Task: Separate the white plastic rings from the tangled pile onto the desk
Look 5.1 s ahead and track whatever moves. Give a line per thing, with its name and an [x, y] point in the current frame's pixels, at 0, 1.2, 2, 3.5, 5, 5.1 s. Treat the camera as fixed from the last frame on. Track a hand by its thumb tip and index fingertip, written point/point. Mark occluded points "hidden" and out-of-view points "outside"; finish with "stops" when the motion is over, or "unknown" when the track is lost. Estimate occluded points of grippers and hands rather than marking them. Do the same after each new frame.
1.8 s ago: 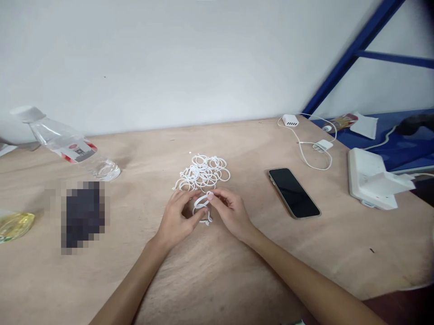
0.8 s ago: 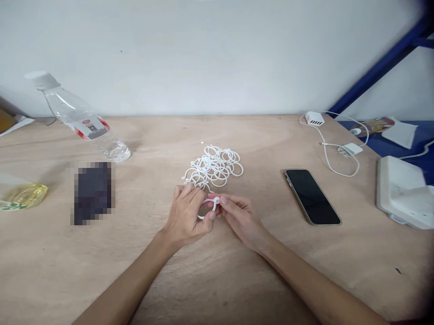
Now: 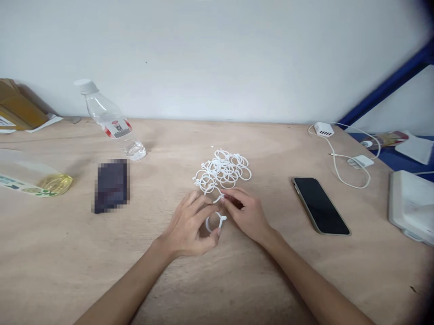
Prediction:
white plastic ring: [214, 224] [222, 215] stops
white plastic ring: [214, 196] [211, 207] [207, 210] hidden hidden hidden
white plastic ring: hidden hidden hidden [199, 193] [209, 225] [211, 224]
left hand: [218, 226]/[220, 212] [216, 213]/[216, 204] [209, 203]/[210, 213] [201, 191]/[194, 189] [208, 202]/[204, 209] [209, 203]/[204, 210]
right hand: [223, 198]/[218, 194] [223, 200]/[218, 207] [217, 205]/[210, 209] [218, 190]/[215, 194] [220, 199]/[217, 213] [222, 198]/[217, 211]

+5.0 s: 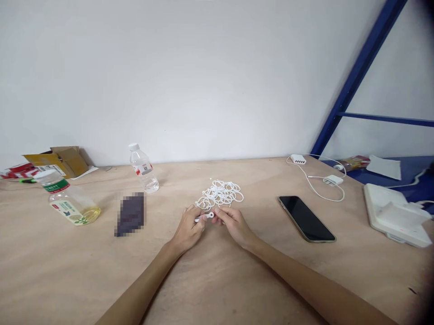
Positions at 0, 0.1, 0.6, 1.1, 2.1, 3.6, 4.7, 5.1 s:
white plastic ring: hidden hidden hidden hidden [200, 240] [200, 266] stops
white plastic ring: [205, 217] [206, 217] [205, 215] [205, 214] [196, 232] stops
white plastic ring: hidden hidden hidden hidden hidden [200, 203] [204, 206] [210, 207]
left hand: [207, 213]/[205, 224] [207, 213]/[205, 224] [206, 213]/[202, 224] [207, 214]/[202, 225] [194, 210]/[197, 211] [200, 211]/[198, 198] [198, 201]/[207, 208] [204, 209]/[208, 217]
right hand: [215, 207]/[214, 221] [217, 207]/[214, 221] [216, 208]/[213, 220] [214, 211]/[213, 220] [210, 221]/[208, 229] [209, 207]/[209, 209] [211, 209]/[210, 211] [217, 201]/[214, 205]

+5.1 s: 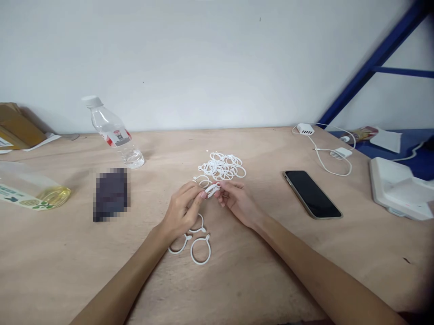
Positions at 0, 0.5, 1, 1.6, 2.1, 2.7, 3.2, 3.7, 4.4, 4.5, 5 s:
white plastic ring: [212, 190] [204, 199] [204, 199] [198, 222] stops
white plastic ring: hidden hidden hidden [203, 190] [203, 194] [203, 199] [198, 202] [221, 220] stops
white plastic ring: [201, 181] [201, 181] [201, 181] [201, 181] [201, 181] [201, 181] [201, 181] [199, 182] [206, 200] stops
left hand: [204, 192]/[208, 200] [208, 197]/[203, 208] [206, 199]/[203, 207] [198, 190]/[205, 182] [205, 191]/[205, 197] [206, 195]/[209, 207] [202, 194]/[198, 207] [200, 192]/[203, 187] [204, 196]/[199, 197] [206, 195]/[201, 199] [209, 199]/[204, 208]
right hand: [221, 181]/[215, 185] [209, 194]/[208, 191] [216, 186]/[217, 196] [213, 194]/[208, 196] [210, 193]/[203, 195] [209, 193]/[204, 192] [206, 196]/[207, 206] [215, 192]/[206, 187] [215, 198]/[209, 189] [217, 194]/[211, 185] [210, 189]/[211, 193]

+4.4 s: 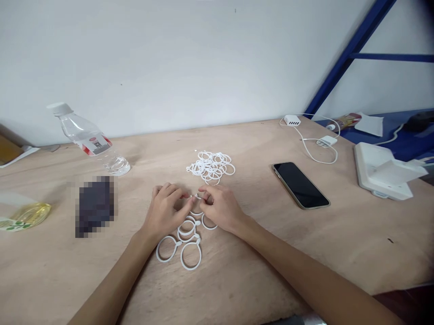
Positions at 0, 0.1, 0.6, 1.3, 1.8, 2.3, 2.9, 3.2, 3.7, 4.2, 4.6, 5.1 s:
white plastic ring: [194, 202] [196, 199] [191, 200] [188, 206] [190, 207] hidden hidden hidden hidden hidden [195, 220] [195, 220]
white plastic ring: hidden hidden hidden hidden [211, 174] [185, 200] [185, 198] [188, 205] [190, 201] [191, 205] [181, 212] [178, 223]
white plastic ring: hidden hidden hidden hidden hidden hidden hidden hidden hidden [211, 181] [212, 180] [186, 197]
left hand: [192, 198]/[188, 199] [193, 197]/[189, 202] [195, 202]/[190, 211] [193, 197]/[184, 210] [190, 195]/[193, 189] [189, 192]/[195, 193] [187, 193]/[189, 203] [195, 203]/[192, 209] [196, 198]/[196, 210] [195, 207]/[196, 198] [194, 200]/[198, 200] [178, 182]/[203, 198]
right hand: [204, 199]/[197, 191] [205, 195]/[198, 186] [194, 191]/[197, 195] [203, 187]/[201, 190] [216, 170]/[213, 173] [192, 200]/[194, 211] [192, 201]/[197, 217] [195, 192]/[189, 194] [195, 190]/[195, 199] [209, 187]/[211, 184] [211, 180]/[212, 184] [194, 208]/[191, 210]

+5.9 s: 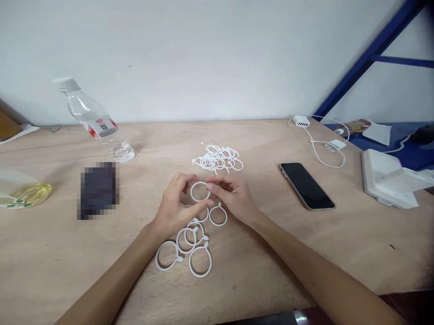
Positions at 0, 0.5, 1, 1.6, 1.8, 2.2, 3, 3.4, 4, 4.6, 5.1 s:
white plastic ring: hidden hidden hidden hidden [222, 171] [224, 179] [208, 186] [216, 197] [204, 187] [199, 192] [197, 197]
left hand: [208, 196]/[200, 183] [199, 185]/[201, 202] [202, 189]/[206, 202] [202, 190]/[202, 194] [204, 195]/[203, 187] [202, 191]/[204, 186] [200, 187]/[205, 196] [206, 192]/[206, 193] [199, 191]/[197, 202] [205, 193]/[204, 202] [206, 201]/[205, 192]
right hand: [207, 185]/[205, 183] [206, 189]/[205, 180] [203, 186]/[206, 193] [214, 180]/[214, 179] [220, 178]/[219, 177] [226, 168]/[226, 177] [204, 188]/[205, 189] [206, 187]/[200, 186] [210, 185]/[206, 184] [204, 186]/[198, 191] [216, 179]/[214, 173]

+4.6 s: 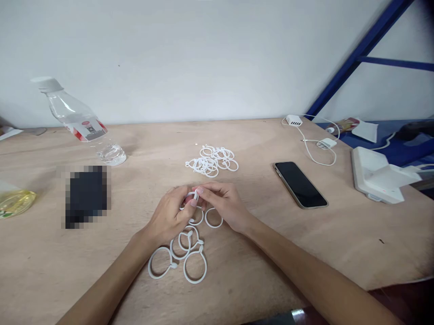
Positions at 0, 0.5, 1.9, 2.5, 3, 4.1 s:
white plastic ring: hidden [211, 172] [196, 182] [150, 172] stops
white plastic ring: hidden hidden hidden [200, 180] [197, 191] [190, 199]
left hand: [198, 196]/[198, 205] [200, 203]/[199, 194] [196, 189]/[199, 194] [183, 181]/[183, 178] [195, 193]/[194, 199] [199, 200]/[191, 200]
right hand: [197, 189]/[191, 195] [210, 180]/[208, 175] [200, 181]/[201, 189] [201, 181]/[201, 186] [202, 185]/[197, 185] [195, 192]/[192, 193]

